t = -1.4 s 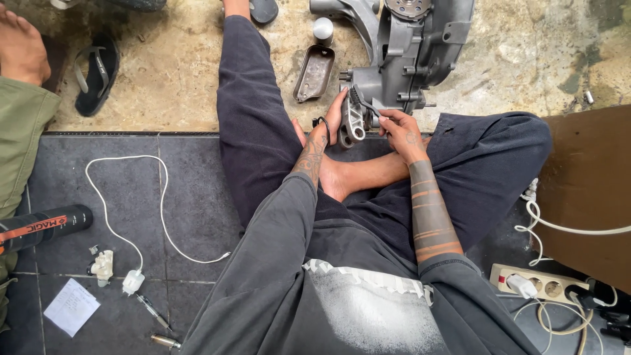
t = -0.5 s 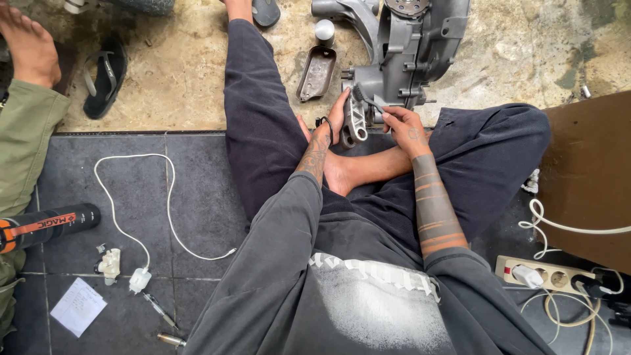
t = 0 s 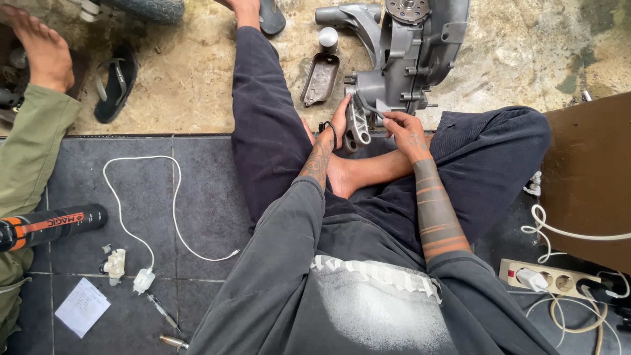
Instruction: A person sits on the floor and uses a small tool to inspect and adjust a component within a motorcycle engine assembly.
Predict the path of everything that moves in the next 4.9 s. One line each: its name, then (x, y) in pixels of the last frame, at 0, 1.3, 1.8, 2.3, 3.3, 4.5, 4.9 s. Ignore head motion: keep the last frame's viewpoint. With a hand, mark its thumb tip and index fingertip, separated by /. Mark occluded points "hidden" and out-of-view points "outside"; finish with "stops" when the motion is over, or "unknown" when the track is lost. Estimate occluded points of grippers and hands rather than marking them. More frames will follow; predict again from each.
silver ribbed metal link arm with axle: (359, 122) (373, 146) (363, 161) (365, 176) (389, 195) (381, 152) (377, 141)
small black-handled wire brush: (375, 109) (397, 163) (397, 180) (433, 146) (436, 191) (444, 94) (411, 104)
left hand: (349, 93)/(357, 103) (366, 114)/(382, 117) (354, 130)/(349, 118) (352, 132)/(300, 113) (378, 167)/(397, 174) (375, 115)/(387, 123) (367, 102)/(385, 117)
right hand: (383, 121)/(380, 114) (408, 188)/(404, 164) (413, 206)/(407, 182) (441, 165)/(436, 146) (438, 198)/(435, 187) (416, 90)/(442, 97) (381, 101)/(409, 107)

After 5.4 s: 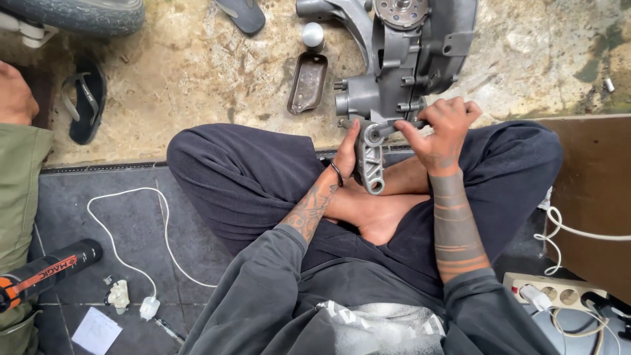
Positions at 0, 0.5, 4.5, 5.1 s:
silver ribbed metal link arm with axle: (371, 158) (372, 156) (358, 166) (341, 168)
small black-handled wire brush: (399, 126) (399, 141) (398, 143) (364, 149)
left hand: (359, 123)/(376, 128) (349, 119)/(379, 131) (340, 131)/(362, 135) (326, 131)/(344, 138)
right hand: (390, 122)/(420, 125) (375, 133)/(401, 136) (387, 139)/(393, 153) (361, 144)/(379, 147)

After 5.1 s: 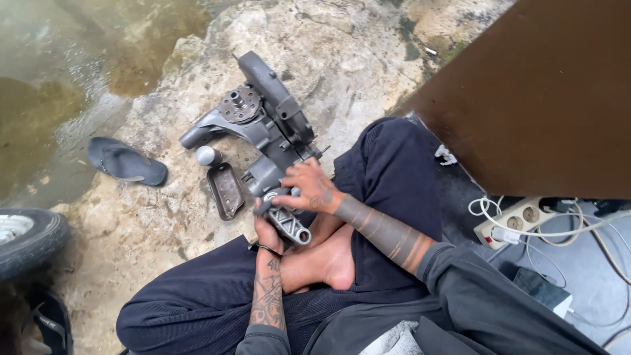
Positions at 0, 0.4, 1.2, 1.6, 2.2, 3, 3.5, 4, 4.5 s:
silver ribbed metal link arm with axle: (287, 221) (284, 218) (293, 213) (300, 206) (295, 207) (296, 203) (305, 206) stops
small black-handled wire brush: (279, 198) (290, 179) (290, 190) (293, 184) (292, 179) (288, 172) (292, 176) (293, 184) (295, 188)
left hand: (255, 201)/(275, 196) (250, 199)/(278, 200) (258, 193)/(282, 187) (264, 188)/(287, 184) (262, 188)/(288, 192) (267, 183)/(289, 184) (275, 185)/(295, 185) (271, 187)/(287, 183) (272, 188)/(285, 183)
right hand: (272, 197)/(291, 189) (274, 188)/(291, 184) (280, 194)/(295, 189) (284, 191)/(299, 186) (286, 181)/(299, 177) (286, 174)/(300, 170) (291, 177)/(309, 180) (297, 178)/(315, 186) (296, 182)/(322, 189)

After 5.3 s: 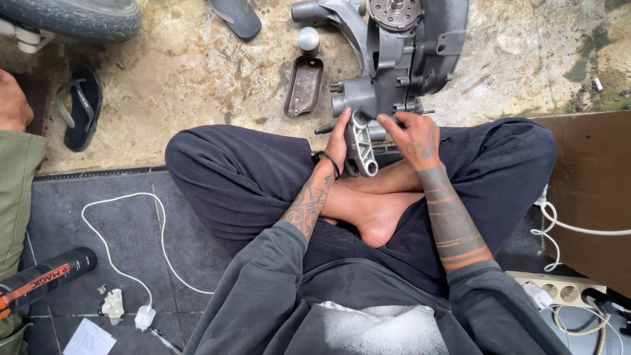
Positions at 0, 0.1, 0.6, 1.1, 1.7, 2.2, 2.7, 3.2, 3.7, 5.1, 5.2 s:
right hand: (382, 112)/(405, 139) (379, 117)/(404, 141) (377, 118)/(399, 142) (381, 115)/(402, 140) (379, 118)/(402, 143) (381, 118)/(375, 135) (378, 118)/(374, 131) (377, 119)/(376, 134) (375, 122)/(379, 138) stops

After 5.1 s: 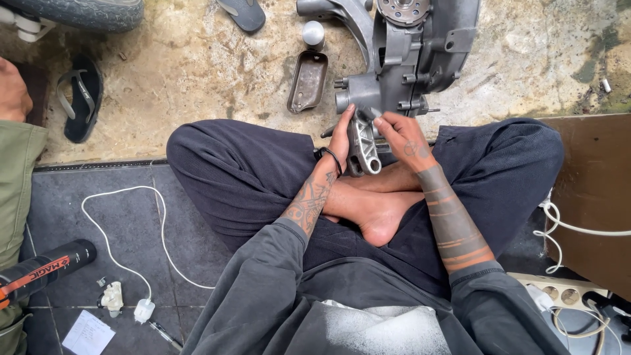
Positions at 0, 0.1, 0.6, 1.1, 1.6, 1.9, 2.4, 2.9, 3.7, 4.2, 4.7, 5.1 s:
small black-handled wire brush: (375, 116) (375, 115) (375, 115) (374, 116) (392, 118) (388, 117) stops
left hand: (355, 106)/(361, 111) (355, 106)/(361, 111) (355, 105)/(361, 111) (359, 102)/(360, 107) (375, 107)/(370, 112) (369, 104)/(367, 107) stops
right hand: (377, 118)/(383, 135) (377, 119)/(382, 137) (380, 117)/(382, 134) (381, 117)/(387, 139) (396, 105)/(404, 131) (390, 106)/(401, 127) (387, 105)/(401, 125) (376, 111)/(391, 129) (376, 114)/(392, 132) (377, 113)/(391, 132) (387, 103)/(397, 127) (384, 108)/(398, 130)

